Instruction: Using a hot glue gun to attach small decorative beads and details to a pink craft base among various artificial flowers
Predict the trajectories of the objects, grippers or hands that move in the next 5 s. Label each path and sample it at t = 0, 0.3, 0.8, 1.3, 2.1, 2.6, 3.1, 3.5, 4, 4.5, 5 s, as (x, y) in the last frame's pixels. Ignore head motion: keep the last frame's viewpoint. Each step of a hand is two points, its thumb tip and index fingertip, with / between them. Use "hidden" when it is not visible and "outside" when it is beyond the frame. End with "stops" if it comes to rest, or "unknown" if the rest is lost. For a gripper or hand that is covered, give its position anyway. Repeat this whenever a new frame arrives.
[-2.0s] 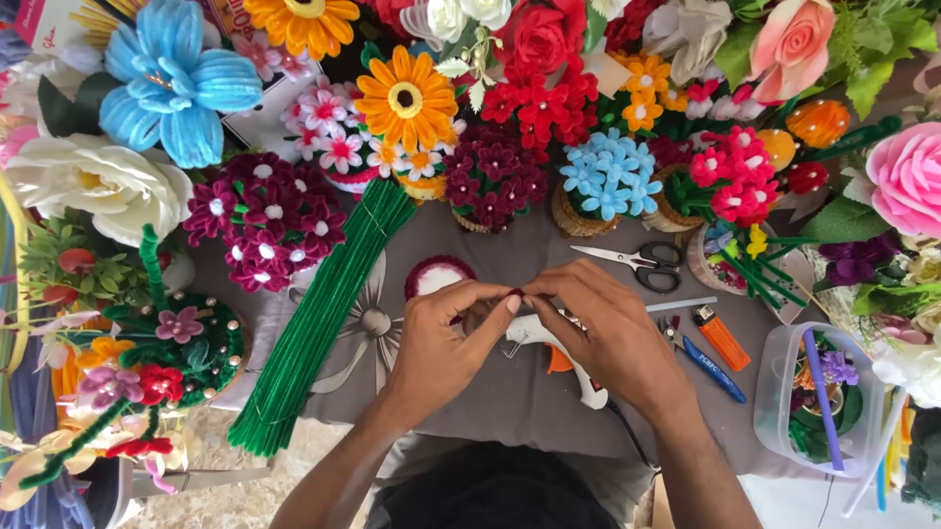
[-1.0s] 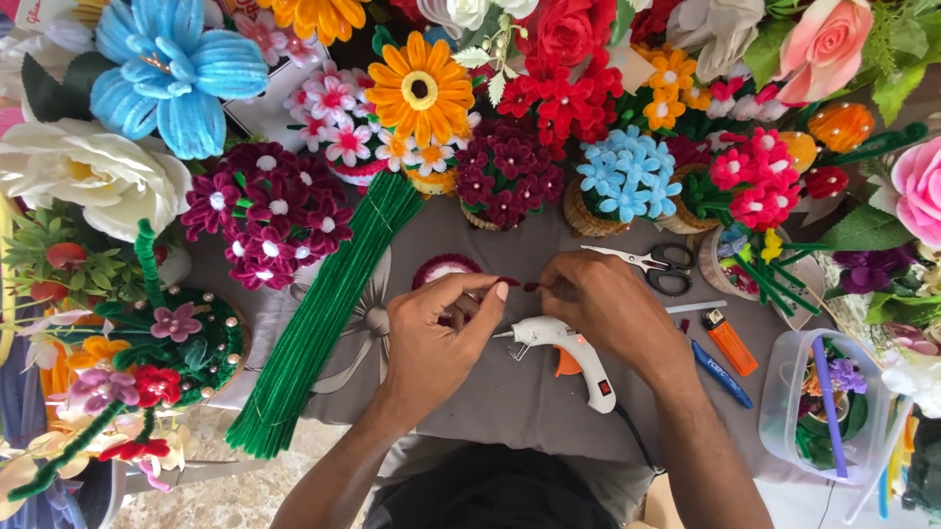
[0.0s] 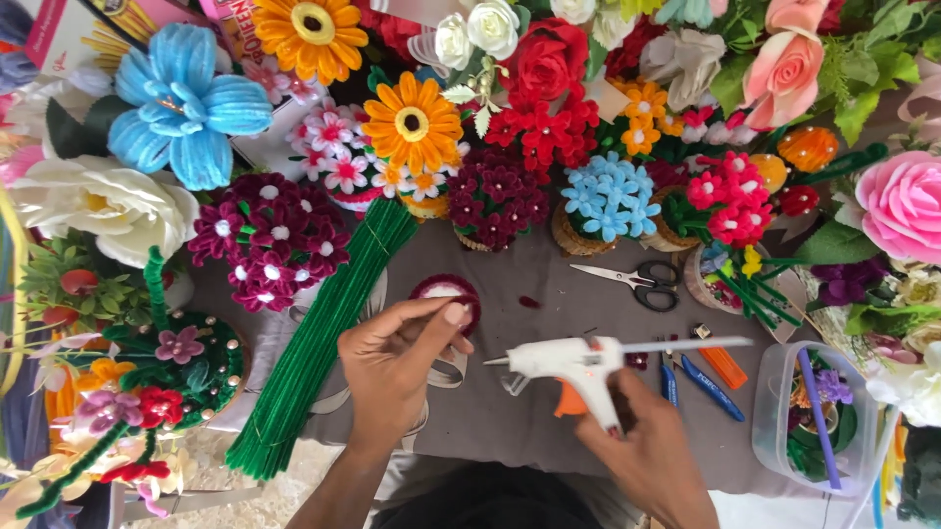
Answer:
white hot glue gun: (576, 364) (676, 374) (666, 365) (651, 351) (633, 321) stops
small maroon pipe-cleaner piece: (463, 301) (510, 297) (572, 274) (580, 264) (568, 251) stops
left hand: (458, 313)/(458, 304) (506, 315)/(507, 300) (565, 290)/(571, 283) (574, 284)/(575, 274) (564, 267)/(567, 260) stops
right hand: (582, 422)/(595, 412) (638, 406)/(630, 360) (633, 380)/(634, 354) (621, 371)/(642, 355) (608, 337)/(620, 331) stops

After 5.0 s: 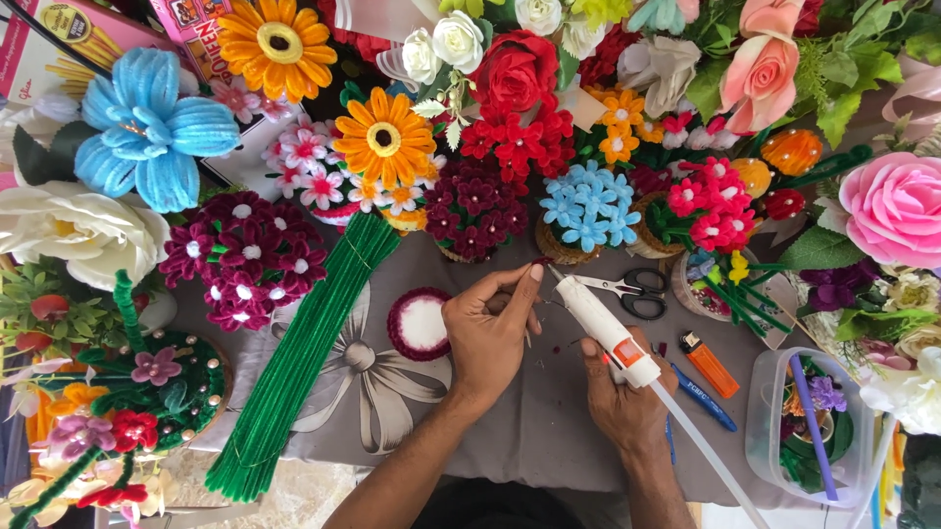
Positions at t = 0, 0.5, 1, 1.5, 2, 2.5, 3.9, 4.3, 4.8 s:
white hot glue gun: (609, 332) (610, 329) (617, 330) (613, 330) (625, 319) (613, 326) (595, 320) stops
pink pipe-cleaner pot with maroon rim: (422, 323) (422, 323) (422, 323) (422, 323) (422, 323) (422, 323) (441, 333) (540, 346) (617, 341)
small maroon pipe-cleaner piece: (541, 262) (544, 264) (542, 262) (543, 264) (510, 295) (450, 342) (377, 354) (467, 361) (548, 347)
left hand: (537, 276)/(541, 271) (541, 278)/(545, 276) (534, 277)/(539, 274) (536, 278)/(543, 276) (504, 312)/(513, 317) (442, 360)/(448, 361) (372, 366)/(376, 372) (455, 366)/(457, 387) (532, 356)/(540, 354)
right hand: (587, 346)/(601, 341) (589, 343)/(600, 335) (594, 346)/(609, 331) (592, 343)/(604, 333) (600, 337)/(624, 381) (600, 335)/(631, 405) (434, 388)/(427, 297) (529, 378)/(529, 285) (577, 382)/(604, 284)

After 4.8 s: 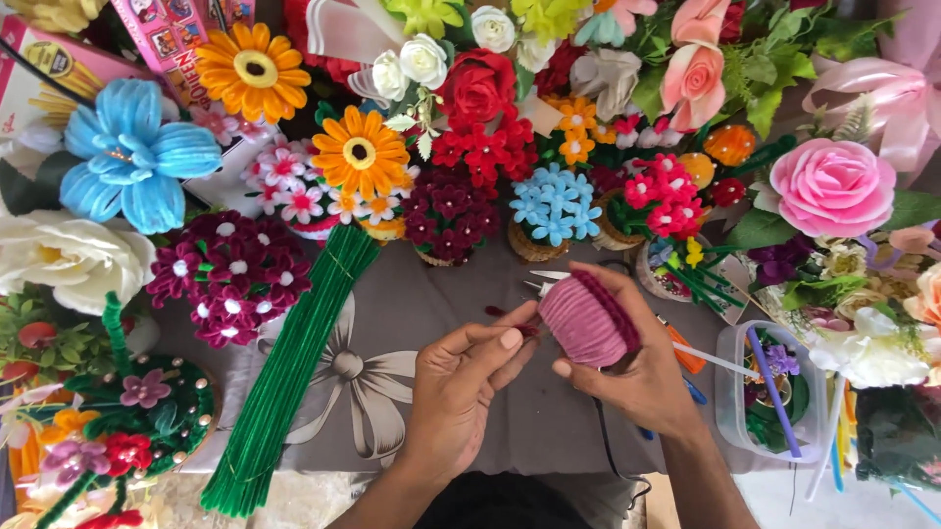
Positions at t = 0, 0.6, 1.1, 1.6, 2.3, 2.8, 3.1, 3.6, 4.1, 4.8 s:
pink pipe-cleaner pot with maroon rim: (588, 319) (605, 305) (593, 303) (587, 303) (589, 303) (586, 305) (585, 307) (583, 312) (581, 314) (575, 312)
small maroon pipe-cleaner piece: (526, 331) (549, 305) (542, 304) (540, 304) (535, 303) (538, 306) stops
left hand: (512, 341)/(520, 338) (538, 310)/(540, 320) (534, 309)/(538, 318) (535, 305)/(538, 314) (524, 293)/(542, 301) (531, 310)/(545, 307) stops
right hand: (555, 359)/(573, 269) (559, 348)/(618, 250) (557, 340)/(605, 245) (554, 339)/(597, 248) (557, 339)/(595, 251) (557, 340)/(593, 253) (556, 342)/(591, 252) (550, 344)/(581, 257) (552, 345)/(582, 261) (547, 338)/(577, 263)

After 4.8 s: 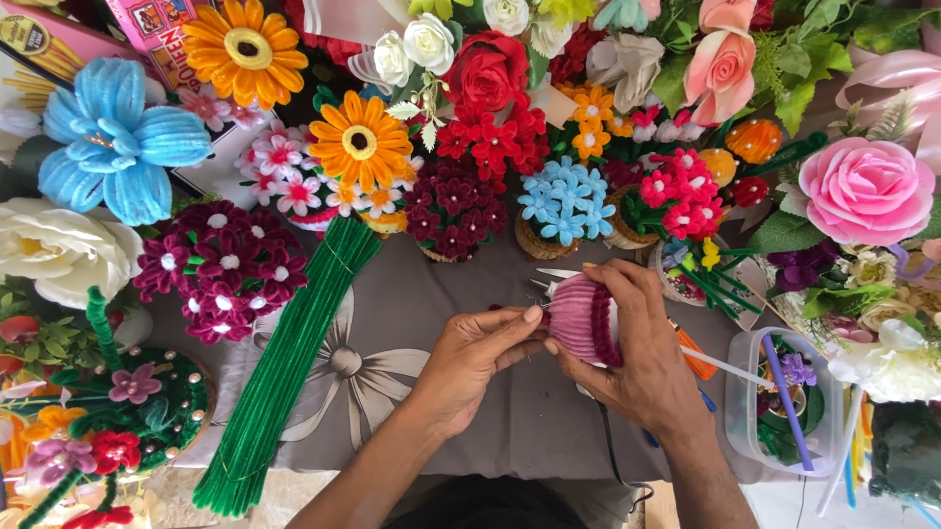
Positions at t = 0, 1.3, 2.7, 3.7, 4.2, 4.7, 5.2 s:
left hand: (538, 317)/(552, 315) (538, 322)/(552, 322) (545, 336)/(558, 338) (547, 337)/(560, 335) (547, 338)/(561, 333) (542, 335)/(556, 340) (537, 319)/(552, 340)
right hand: (554, 345)/(589, 268) (551, 345)/(586, 270) (552, 357)/(582, 289) stops

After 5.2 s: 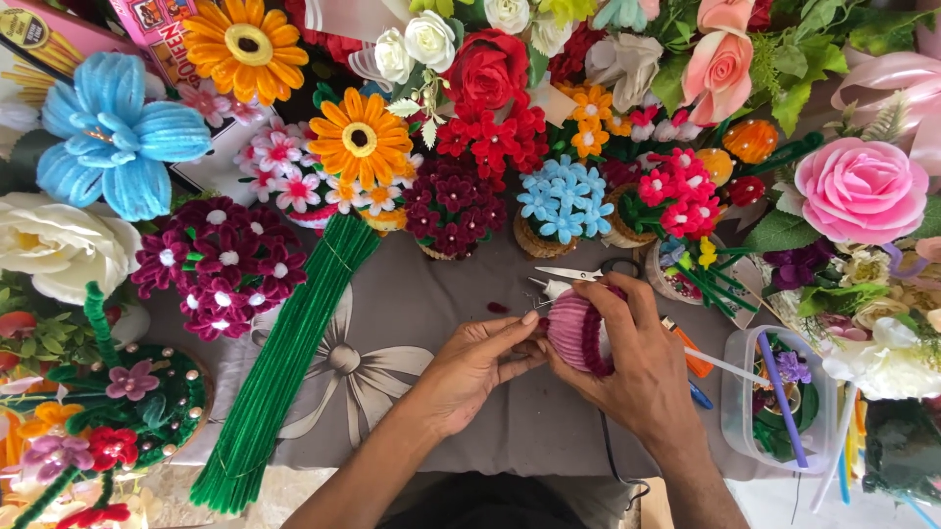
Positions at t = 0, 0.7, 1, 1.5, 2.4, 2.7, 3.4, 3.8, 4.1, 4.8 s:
pink pipe-cleaner pot with maroon rim: (581, 329) (578, 327) (578, 327) (576, 328) (574, 331) (565, 339) (435, 335) (429, 324) stops
small maroon pipe-cleaner piece: (543, 325) (539, 323) (540, 324) (541, 326) (539, 328) (526, 342) hidden hidden hidden hidden
small maroon pipe-cleaner piece: (497, 307) (497, 307) (497, 307) (497, 307) (497, 307) (497, 307) (497, 307) (497, 307) (494, 306) (541, 329)
left hand: (536, 316)/(551, 337) (532, 318)/(550, 330) (537, 331)/(550, 333) (540, 332)/(552, 330) (536, 334)/(551, 333) (503, 328)/(529, 325) (459, 374)/(420, 301) (456, 361)/(406, 296) (455, 359)/(409, 306) (534, 328)/(540, 326)
right hand: (547, 349)/(579, 283) (547, 347)/(574, 287) (549, 349)/(573, 287) (547, 348)/(573, 286) (545, 350)/(572, 290) (527, 371)/(573, 287) (514, 357)/(518, 318) (514, 325)/(512, 306) (506, 316)/(511, 310) (553, 336)/(551, 330)

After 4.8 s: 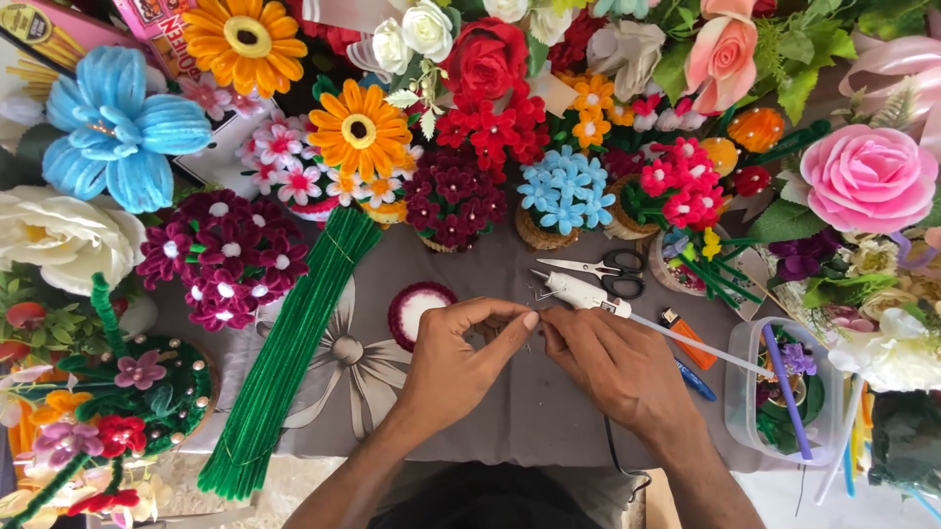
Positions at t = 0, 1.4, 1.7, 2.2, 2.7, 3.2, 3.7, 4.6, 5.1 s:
white hot glue gun: (591, 298) (591, 298) (590, 304) (593, 306) (601, 306) (690, 357) (641, 338) (618, 333) (616, 327)
small maroon pipe-cleaner piece: (537, 319) (556, 304) (536, 305) (513, 312) (496, 308) (518, 290) (545, 268) (546, 257) (544, 254)
left hand: (531, 319)/(538, 317) (549, 317)/(553, 303) (526, 316)/(530, 308) (503, 322)/(509, 314) (487, 320)/(496, 313) (512, 306)/(516, 291) (539, 288)/(540, 273) (540, 275)/(544, 267) (539, 272)/(542, 265)
right hand: (551, 328)/(549, 321) (561, 310)/(554, 308) (585, 328)/(603, 329) (581, 347)/(608, 361) (597, 353)/(612, 352) (639, 380)/(627, 362) (614, 359)/(612, 334) (596, 356)/(618, 330) (593, 350)/(619, 330)

